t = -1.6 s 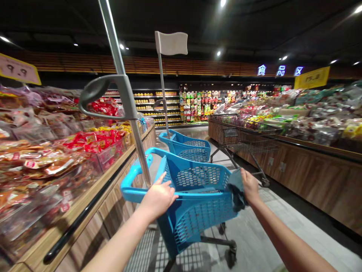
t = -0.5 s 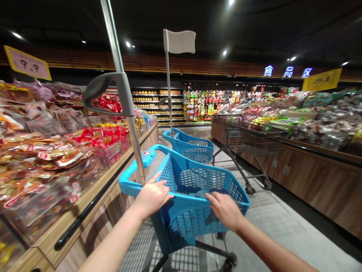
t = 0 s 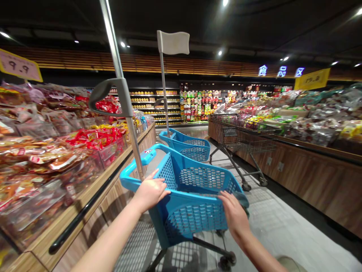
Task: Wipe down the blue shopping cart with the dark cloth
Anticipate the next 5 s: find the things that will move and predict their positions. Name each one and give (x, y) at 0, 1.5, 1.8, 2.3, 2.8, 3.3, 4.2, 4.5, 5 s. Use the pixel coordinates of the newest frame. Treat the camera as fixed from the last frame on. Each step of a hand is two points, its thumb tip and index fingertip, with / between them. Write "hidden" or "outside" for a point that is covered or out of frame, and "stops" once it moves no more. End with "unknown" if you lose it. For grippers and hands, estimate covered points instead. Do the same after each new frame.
blue shopping cart: (189, 198) outside stops
dark teal cloth: (240, 200) (219, 208) (228, 197) (194, 216) (213, 204) (209, 212) (195, 219) (201, 218) (198, 212)
left hand: (170, 190)/(164, 192) (196, 183)/(199, 185) (192, 181)/(197, 186) (177, 165)/(178, 163) (167, 155)/(172, 145) (142, 160)/(153, 152) (136, 179)/(143, 173) (134, 181)/(142, 173) (144, 177)/(147, 164)
right hand: (222, 204)/(216, 198) (219, 153)/(217, 152) unknown

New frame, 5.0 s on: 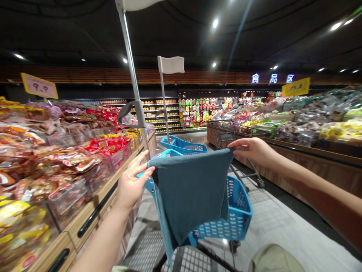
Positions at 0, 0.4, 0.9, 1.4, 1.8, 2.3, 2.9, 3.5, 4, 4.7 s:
dark teal cloth: (191, 193) (195, 192) (190, 195) (198, 198) (198, 198) (203, 181) (211, 207) (205, 195) (203, 207) (202, 207)
left hand: (154, 168)/(155, 161) (155, 173)/(157, 169) (152, 177)/(153, 172) (149, 182)/(152, 177) (165, 155)/(166, 152) (166, 176)/(165, 176) (161, 212)/(166, 211) (177, 175)/(175, 176) (182, 213)/(185, 191) (169, 207)/(181, 196)
right hand: (233, 152)/(229, 149) (235, 155)/(229, 157) (237, 158)/(232, 157) (247, 156)/(245, 158) (231, 144)/(230, 145) (252, 170)/(248, 169) (277, 202)/(276, 205) (236, 180)/(236, 180) (235, 224)/(223, 200) (237, 214)/(226, 209)

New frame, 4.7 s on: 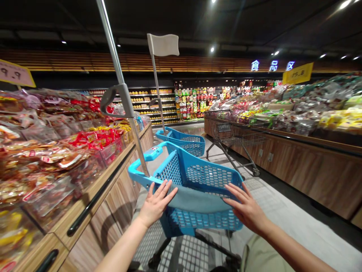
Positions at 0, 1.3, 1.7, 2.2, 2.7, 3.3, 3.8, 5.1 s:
blue shopping cart: (192, 189) (192, 189) (192, 189) (192, 189) (192, 189) (193, 194) (190, 189) (185, 181)
dark teal cloth: (199, 200) (208, 248) (214, 230) (208, 216) (206, 167) (193, 197) (220, 186) (212, 187)
left hand: (165, 201)/(177, 190) (206, 219)/(212, 232) (205, 244)/(196, 204) (192, 207)/(195, 203) (190, 171)/(193, 169) (186, 182)/(187, 173) (175, 182)/(171, 182) (176, 177)/(174, 177)
right hand: (234, 206)/(223, 201) (204, 215)/(203, 226) (210, 220)/(212, 219) (222, 203)/(223, 200) (219, 170)/(220, 168) (189, 204)/(190, 181) (213, 191)/(216, 188) (204, 179)/(205, 177)

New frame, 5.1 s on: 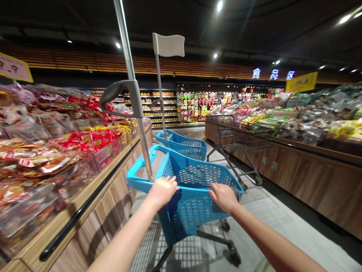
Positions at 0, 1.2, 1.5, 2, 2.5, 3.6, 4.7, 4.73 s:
blue shopping cart: (188, 193) (181, 190) (181, 190) (180, 191) (180, 189) stops
dark teal cloth: (218, 200) (222, 192) (198, 194) (192, 191) (215, 189) (215, 190) (222, 200) (220, 202)
left hand: (178, 188)/(175, 187) (176, 188)/(168, 189) (178, 188)/(171, 188) (176, 188)/(169, 188) (177, 187)/(170, 188) (174, 187)/(167, 188) (166, 183)/(162, 185) (165, 181)/(162, 183)
right hand: (208, 190)/(209, 187) (225, 193)/(218, 184) (195, 199)/(196, 183) (196, 196)/(189, 183) (218, 194)/(216, 180) (210, 191)/(208, 183) (221, 203)/(219, 195) (220, 205)/(217, 197)

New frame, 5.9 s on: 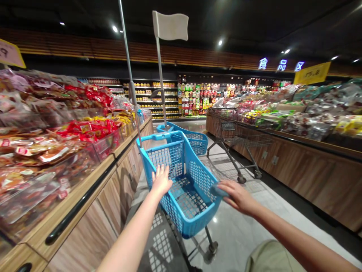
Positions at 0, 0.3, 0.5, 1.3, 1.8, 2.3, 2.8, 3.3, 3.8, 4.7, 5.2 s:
blue shopping cart: (181, 181) (181, 183) (181, 181) (184, 181) (185, 181) (185, 182) (184, 184) (189, 191) (196, 190) stops
dark teal cloth: (218, 191) (206, 207) (188, 216) (194, 213) (211, 197) (210, 195) (187, 219) (222, 164) (191, 214) (192, 206) (227, 174)
left hand: (169, 183)/(168, 169) (173, 184)/(169, 171) (166, 184)/(163, 170) (168, 183)/(170, 169) (171, 184)/(173, 169) (169, 183)/(170, 168) (165, 201)/(161, 184) (168, 209)/(163, 187) (164, 192)/(158, 178) (165, 186)/(161, 174) (164, 187)/(161, 173)
right hand: (225, 200)/(218, 189) (192, 224)/(189, 213) (174, 240)/(169, 218) (180, 231)/(177, 210) (220, 200)/(213, 194) (211, 209)/(207, 204) (182, 255)/(176, 236) (221, 171)/(217, 168) (191, 230)/(184, 213) (191, 216)/(188, 202) (228, 179)/(222, 171)

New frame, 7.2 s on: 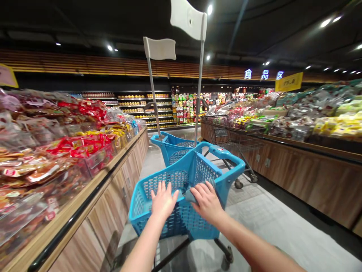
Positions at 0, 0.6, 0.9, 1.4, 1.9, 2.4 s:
dark teal cloth: (191, 194) (232, 169) (218, 179) (189, 192) (242, 152) (208, 178)
left hand: (177, 189)/(171, 181) (173, 192)/(168, 180) (175, 191)/(171, 180) (170, 192)/(166, 179) stops
right hand: (191, 201)/(190, 190) (237, 171)/(233, 165) (214, 183)/(213, 174) (193, 202)/(186, 190) (248, 153)/(247, 147) (209, 184)/(208, 176)

